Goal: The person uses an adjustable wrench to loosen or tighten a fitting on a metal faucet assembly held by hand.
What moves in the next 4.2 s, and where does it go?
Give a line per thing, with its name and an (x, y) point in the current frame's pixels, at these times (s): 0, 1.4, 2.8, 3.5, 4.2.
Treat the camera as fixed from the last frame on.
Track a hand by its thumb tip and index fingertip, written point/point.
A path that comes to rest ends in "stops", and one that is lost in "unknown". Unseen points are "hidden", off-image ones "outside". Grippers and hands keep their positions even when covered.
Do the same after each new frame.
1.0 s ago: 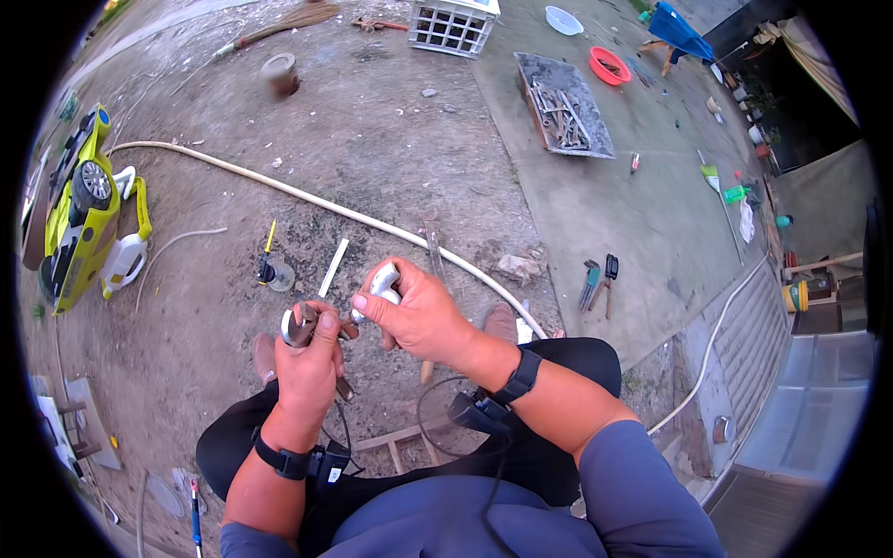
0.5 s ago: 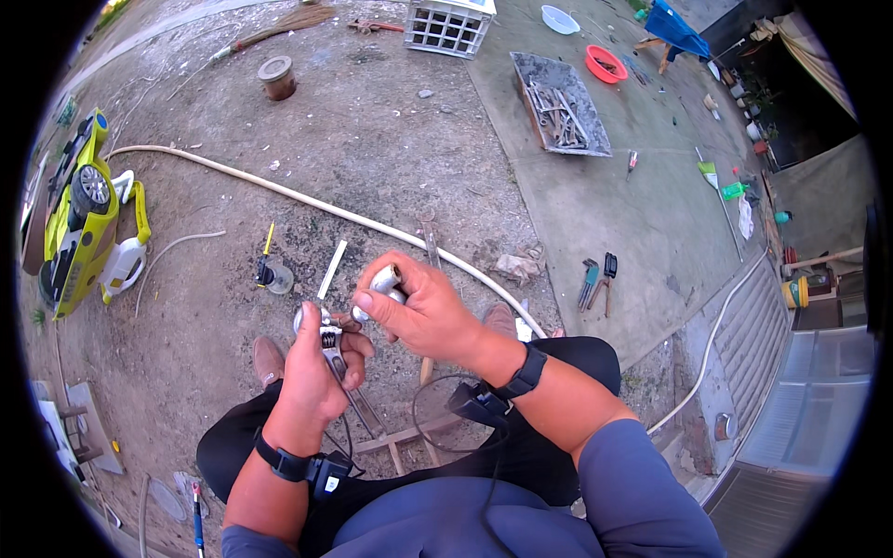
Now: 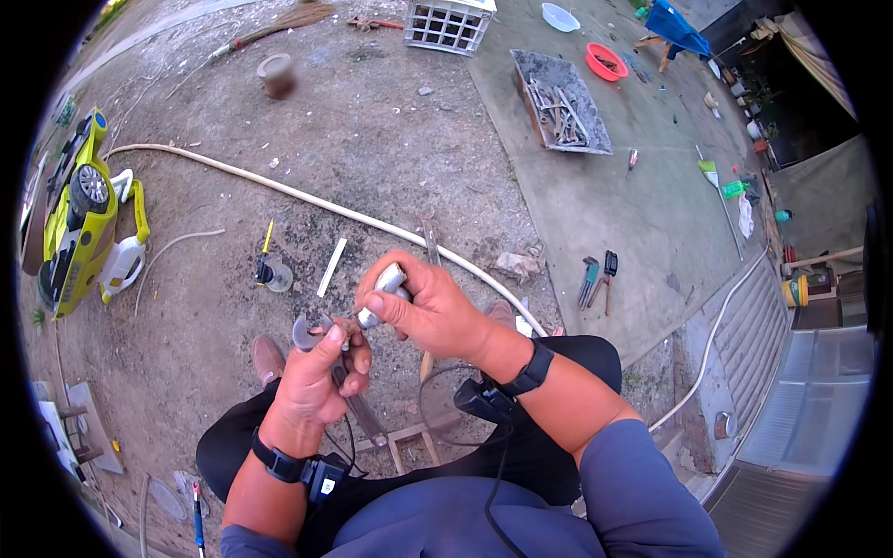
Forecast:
adjustable steel wrench: (340, 374) (353, 379) (353, 353) (342, 338) (334, 352)
silver metal faucet assembly: (384, 292) (386, 295) (395, 299) (502, 239) hidden
left hand: (335, 325)/(351, 336) (334, 315)/(364, 340) (370, 335)/(360, 322) (366, 329)/(363, 317) (312, 297)/(326, 294)
right hand: (367, 299)/(369, 295) (371, 300)/(374, 293) (387, 268)/(385, 286) (507, 228)/(500, 231) (358, 372)/(349, 362)

